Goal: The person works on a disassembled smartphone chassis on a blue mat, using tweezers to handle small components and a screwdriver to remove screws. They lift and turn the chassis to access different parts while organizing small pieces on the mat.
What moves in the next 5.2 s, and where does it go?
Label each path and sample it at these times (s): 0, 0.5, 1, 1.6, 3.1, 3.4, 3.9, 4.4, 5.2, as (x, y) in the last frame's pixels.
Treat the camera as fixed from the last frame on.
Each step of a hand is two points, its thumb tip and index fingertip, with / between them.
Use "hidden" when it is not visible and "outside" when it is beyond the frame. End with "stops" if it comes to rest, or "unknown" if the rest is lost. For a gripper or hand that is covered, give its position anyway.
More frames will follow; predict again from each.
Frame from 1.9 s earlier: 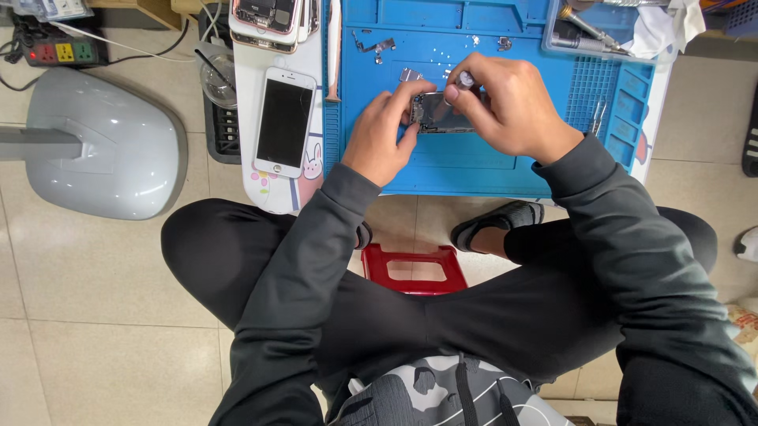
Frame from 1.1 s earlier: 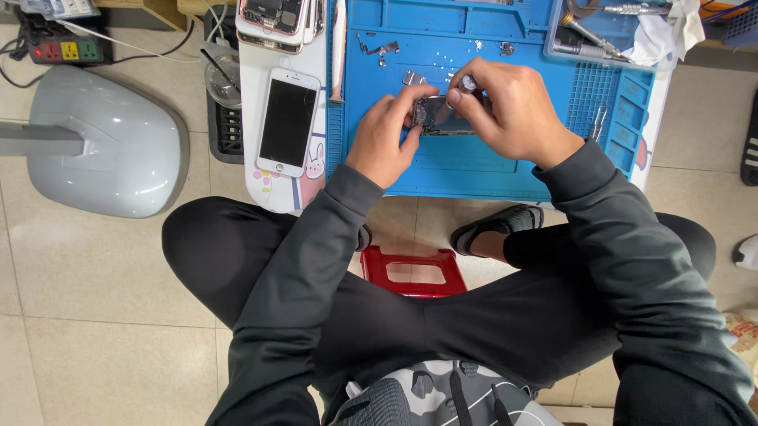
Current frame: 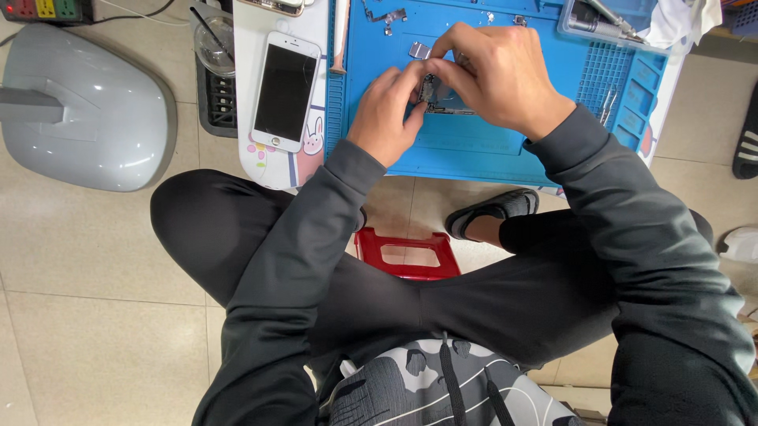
silver smartphone chassis: (455, 95) (452, 95) (455, 96) (456, 96) (496, 58) (508, 85) (520, 107) (518, 122) (506, 122)
blue-grey screwdriver with silver cap: (450, 62) (435, 58) hidden hidden (637, 10) stops
left hand: (423, 103)/(432, 68) (421, 103)/(430, 73) (423, 104)/(432, 63) (422, 103)/(429, 71) (437, 82)/(441, 29) (453, 99)/(461, 51) (464, 116)/(469, 68) (469, 120)/(473, 76) (452, 127)/(459, 77)
right hand: (431, 61)/(437, 56) (438, 59)/(426, 52) (431, 62)/(420, 58) (435, 60)/(431, 54) (654, 19)/(656, 6) (516, 121)/(527, 110) (487, 136)/(491, 141) (490, 150)/(501, 154) (479, 154)/(482, 156)

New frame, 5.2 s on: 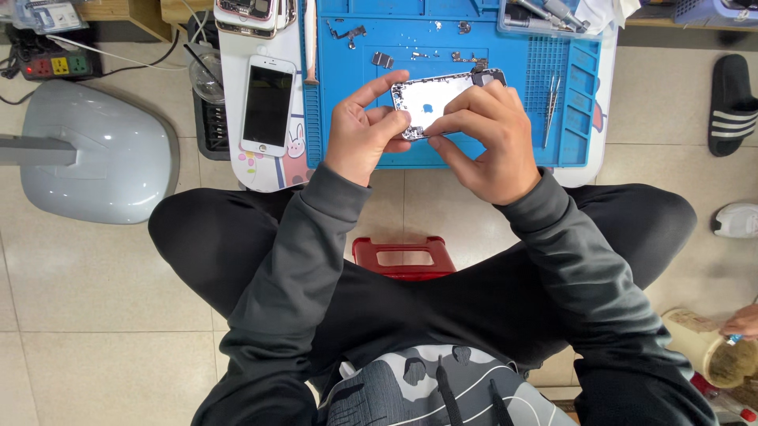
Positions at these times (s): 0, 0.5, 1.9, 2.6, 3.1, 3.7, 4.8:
silver smartphone chassis: (449, 104) (445, 93) (473, 95) (453, 103) (445, 105) (416, 97) (418, 93)
curved metal tweezers: (552, 109) (552, 109) (552, 109) (552, 109) (552, 109) (552, 109) (576, 98)
left hand: (406, 115)/(408, 74) (408, 109)/(408, 64) (436, 96)/(420, 50) (414, 90)/(413, 72) (401, 107)/(394, 89) (371, 109)/(370, 94) (378, 106)/(371, 87)
right hand: (429, 132)/(431, 133) (427, 121)/(432, 120) (502, 84)/(500, 75) (478, 98)/(478, 91) (471, 106)/(465, 96) (441, 89)/(444, 70) (582, 88)/(580, 79)

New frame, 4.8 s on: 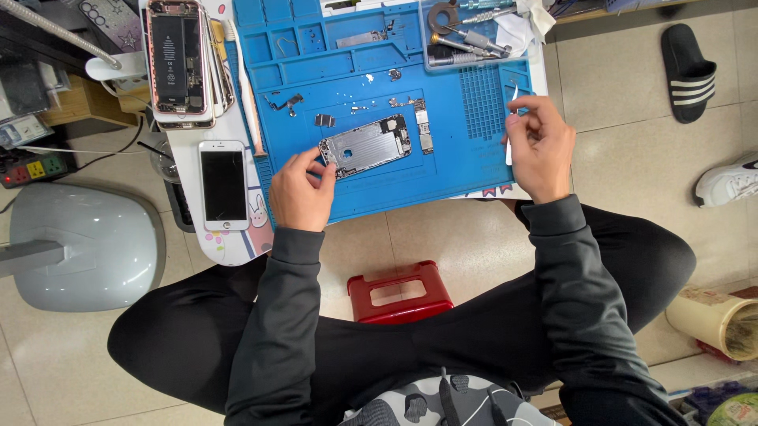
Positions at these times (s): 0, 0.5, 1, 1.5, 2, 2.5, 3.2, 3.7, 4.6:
curved metal tweezers: (512, 125) (514, 102) (505, 96) (500, 90) (497, 93) stops
left hand: (330, 167)/(320, 150) (334, 167)/(323, 150) (332, 166)/(325, 154) (335, 168)/(327, 157) (333, 167)/(326, 158) (333, 168)/(327, 155) (333, 167)/(327, 152) (332, 167)/(326, 151) (334, 165)/(312, 126)
right hand: (514, 117)/(510, 109) (502, 98)/(501, 101) (486, 93)/(485, 100) (486, 88)/(485, 95) (483, 89)/(483, 96) stops

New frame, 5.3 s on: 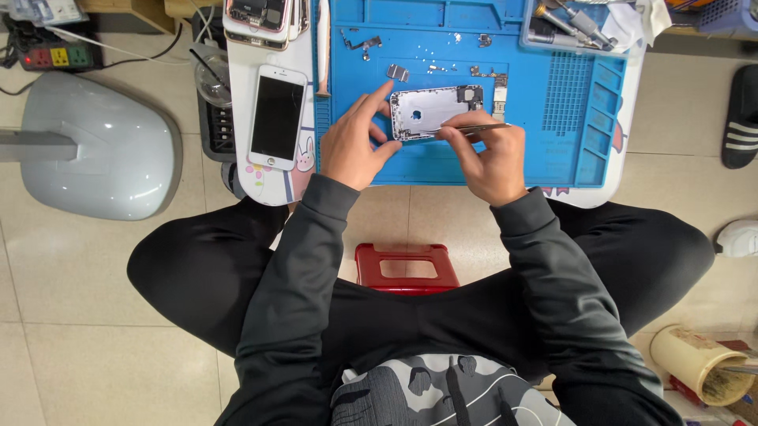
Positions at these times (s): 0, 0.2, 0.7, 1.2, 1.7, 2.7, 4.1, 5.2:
curved metal tweezers: (469, 129) (444, 132) (437, 140) (435, 142) (434, 144) (490, 142) (532, 126) (532, 126)
left hand: (395, 146)/(390, 83) (396, 143)/(400, 87) (395, 142)/(399, 91) (396, 141)/(402, 95) (396, 142)/(402, 98) (395, 142)/(404, 100) (399, 135)/(399, 116) (395, 138)/(398, 114)
right hand: (443, 127)/(443, 128) (422, 132)/(421, 130) (418, 139)/(418, 135) (417, 140)/(418, 137) (416, 141)/(417, 138) (463, 131)/(458, 127) (619, 13)/(622, 1) (610, 14)/(606, 9)

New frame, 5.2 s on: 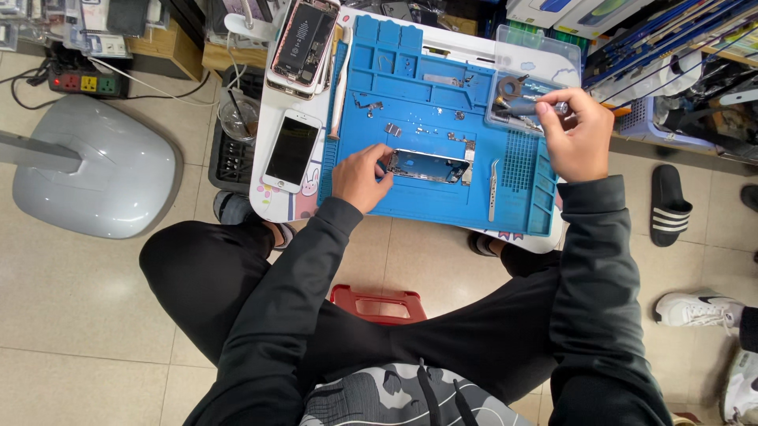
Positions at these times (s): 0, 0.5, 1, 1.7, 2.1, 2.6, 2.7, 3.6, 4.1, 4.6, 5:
blue-grey screwdriver with silver cap: (533, 108) (421, 183) (413, 168) (422, 152) (415, 159) (417, 159) (416, 160) (413, 161) (412, 161) (410, 161) hidden
right hand: (542, 103)/(539, 99) (414, 183)/(420, 182) (409, 171)/(415, 171) (415, 150)/(420, 151) (408, 157)/(414, 156) (410, 154)/(416, 154) (410, 155)/(413, 155) (409, 155)/(412, 155) (408, 156)/(411, 157) (405, 158)/(409, 157) (390, 150)/(407, 156)

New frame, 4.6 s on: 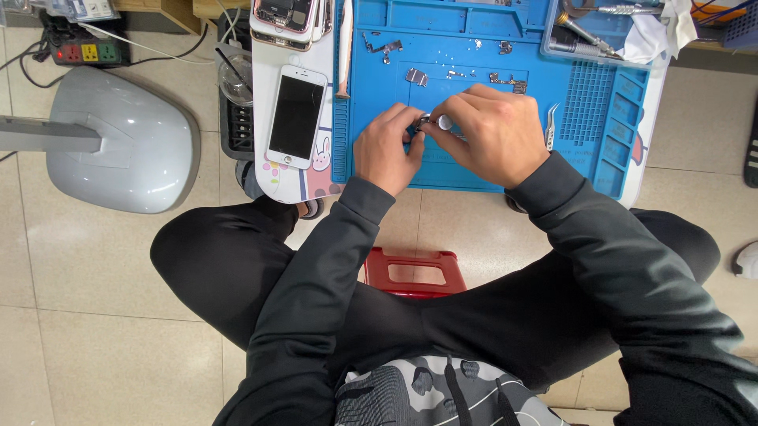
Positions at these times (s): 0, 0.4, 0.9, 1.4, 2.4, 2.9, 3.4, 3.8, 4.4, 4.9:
right hand: (435, 121)/(440, 119) (415, 111)/(437, 118) (413, 117)/(419, 109) (417, 109)/(419, 110) (431, 112)/(439, 106) (446, 120)/(435, 118) (441, 120)/(432, 120) (413, 113)/(432, 108) (425, 106)/(420, 104) (416, 110)/(433, 101)

